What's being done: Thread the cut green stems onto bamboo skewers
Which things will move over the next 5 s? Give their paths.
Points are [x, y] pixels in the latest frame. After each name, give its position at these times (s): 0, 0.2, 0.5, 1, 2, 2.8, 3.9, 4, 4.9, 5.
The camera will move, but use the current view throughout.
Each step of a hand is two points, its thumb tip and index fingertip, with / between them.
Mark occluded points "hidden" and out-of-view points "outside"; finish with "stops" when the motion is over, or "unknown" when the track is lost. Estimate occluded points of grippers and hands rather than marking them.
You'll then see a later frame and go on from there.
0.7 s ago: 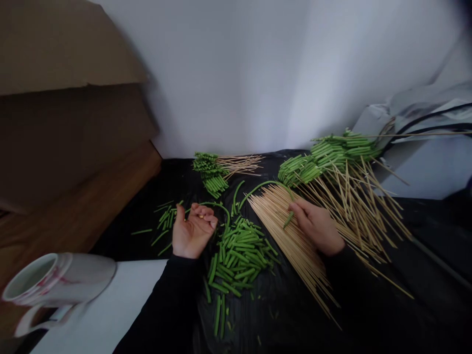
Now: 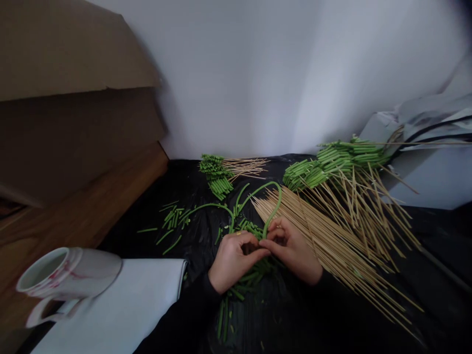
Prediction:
long curved green stem: [275, 184] [275, 183] [284, 192] [296, 185] [313, 199] [312, 207] [322, 212] [321, 209] [307, 213] [304, 209]
left hand: [271, 253]/[259, 255] [266, 249]/[258, 257] [268, 254]/[263, 259] [256, 237]/[255, 241] [250, 232]/[247, 226] [225, 213]/[224, 210] [248, 226]/[247, 230] [249, 225]/[247, 232] [260, 253]/[257, 260] [261, 260]/[256, 263]
right hand: [259, 242]/[269, 232] [261, 243]/[270, 233] [281, 216]/[281, 227] [280, 227]/[279, 229] [277, 229]/[276, 226] [284, 224]/[283, 225] [270, 235]/[273, 235] [270, 235]/[272, 235] [261, 250]/[262, 249] [263, 248]/[265, 247]

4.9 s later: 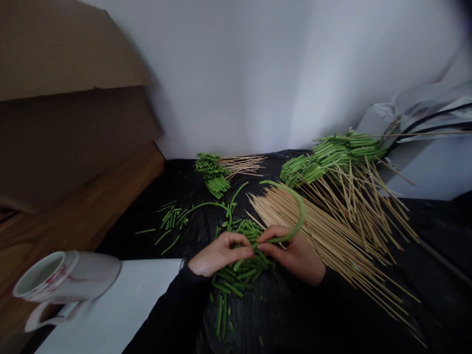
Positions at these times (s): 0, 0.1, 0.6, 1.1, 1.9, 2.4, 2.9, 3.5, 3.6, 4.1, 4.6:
long curved green stem: [302, 208] [298, 205] [310, 209] [298, 215] [280, 206] [314, 248] [289, 205] [316, 225] [314, 229] [304, 235] [301, 231]
left hand: [256, 251]/[253, 257] [257, 257]/[252, 260] [236, 225]/[237, 235] [221, 213]/[220, 222] [255, 250]/[246, 249] [253, 247]/[246, 239] [250, 236]/[253, 245] [235, 223]/[239, 227] [247, 230]/[249, 240] [258, 253]/[253, 258] [257, 246]/[256, 252]
right hand: [257, 247]/[258, 247] [258, 246]/[260, 244] [261, 239]/[265, 239] [259, 245]/[262, 244] [268, 232]/[270, 232] [270, 232]/[272, 229] [270, 226]/[272, 228] [261, 241]/[264, 240] [259, 245]/[263, 244] [262, 237]/[263, 236] [262, 236]/[266, 240]

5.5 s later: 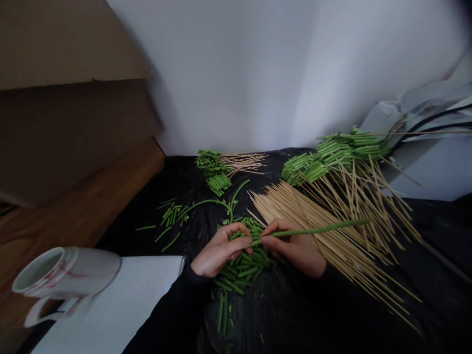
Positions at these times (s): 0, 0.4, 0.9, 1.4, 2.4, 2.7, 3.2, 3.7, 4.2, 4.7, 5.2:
long curved green stem: [304, 232] [287, 214] [281, 220] [286, 233] [274, 240] [267, 241] [272, 231] [267, 238] [265, 242] [261, 238] hidden
left hand: [256, 239]/[251, 240] [251, 230]/[262, 236] [266, 253]/[261, 257] [250, 227]/[253, 234] [257, 237]/[256, 251] [260, 245]/[258, 258] [256, 236]/[251, 242] [224, 210]/[223, 223] [260, 247]/[256, 250] [259, 245]/[254, 251] [250, 232]/[249, 245]
right hand: [262, 240]/[264, 238] [269, 229]/[270, 231] [265, 235]/[268, 235] [265, 235]/[269, 234] [263, 247]/[262, 243] [271, 233]/[270, 233] [269, 235]/[270, 233] [260, 245]/[263, 241] [263, 246]/[263, 241] [268, 230]/[264, 232] [270, 237]/[266, 241]

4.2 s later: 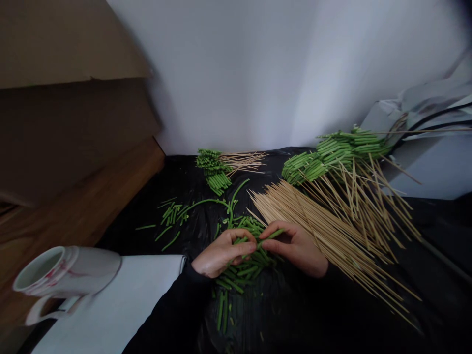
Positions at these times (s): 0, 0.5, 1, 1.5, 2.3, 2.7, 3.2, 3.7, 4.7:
left hand: [259, 245]/[256, 249] [259, 244]/[253, 250] [250, 231]/[248, 244] [247, 223]/[245, 233] [256, 240]/[250, 241] [260, 244]/[257, 240] [261, 249]/[269, 248] [259, 248]/[261, 247] [258, 246]/[257, 251]
right hand: [262, 245]/[262, 240] [267, 229]/[264, 231] [269, 236]/[265, 240] [269, 236]/[268, 245] [266, 245]/[263, 254] [262, 237]/[269, 249] [266, 248]/[267, 258] [263, 246]/[276, 254] [265, 243]/[264, 254]

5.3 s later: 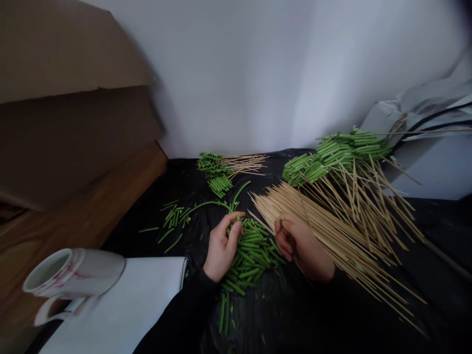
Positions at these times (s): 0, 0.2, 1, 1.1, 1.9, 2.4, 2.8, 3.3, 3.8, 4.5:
long curved green stem: [201, 205] [201, 205] [201, 205] [201, 205] [211, 180] [280, 203] [307, 188] [318, 259] [286, 255] [320, 234]
left hand: [239, 222]/[243, 214] [250, 230]/[256, 224] [212, 209]/[207, 205] [224, 218]/[221, 223] [228, 217]/[229, 214] [236, 223]/[243, 216] [234, 222]/[242, 221] [258, 243]/[257, 238] [257, 242]/[259, 243] [241, 224]/[241, 226]
right hand: [282, 220]/[278, 232] [277, 223]/[270, 231] [263, 233]/[258, 245] [263, 233]/[258, 246] [261, 233]/[257, 243] [272, 223]/[270, 228] [272, 223]/[269, 223] [267, 229]/[262, 229] [266, 234]/[263, 231] [262, 236]/[264, 241]

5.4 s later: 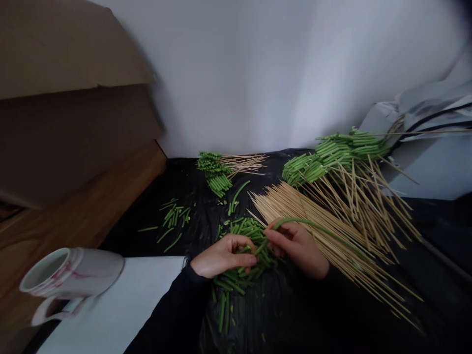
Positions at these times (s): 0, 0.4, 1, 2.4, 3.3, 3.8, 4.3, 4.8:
long curved green stem: [306, 222] [310, 224] [301, 254] [284, 229] [270, 246] [269, 231] [266, 234] [276, 232]
left hand: [260, 260]/[256, 261] [260, 251]/[257, 259] [229, 214]/[227, 226] [256, 240]/[253, 247] [229, 215]/[229, 224] [257, 252]/[259, 244] [263, 259]/[256, 259] [252, 237]/[250, 241]
right hand: [265, 233]/[265, 237] [268, 230]/[271, 236] [260, 239]/[261, 243] [267, 234]/[274, 237] [252, 256]/[251, 252] [263, 239]/[263, 239] [260, 244]/[263, 245] [265, 235]/[268, 234]

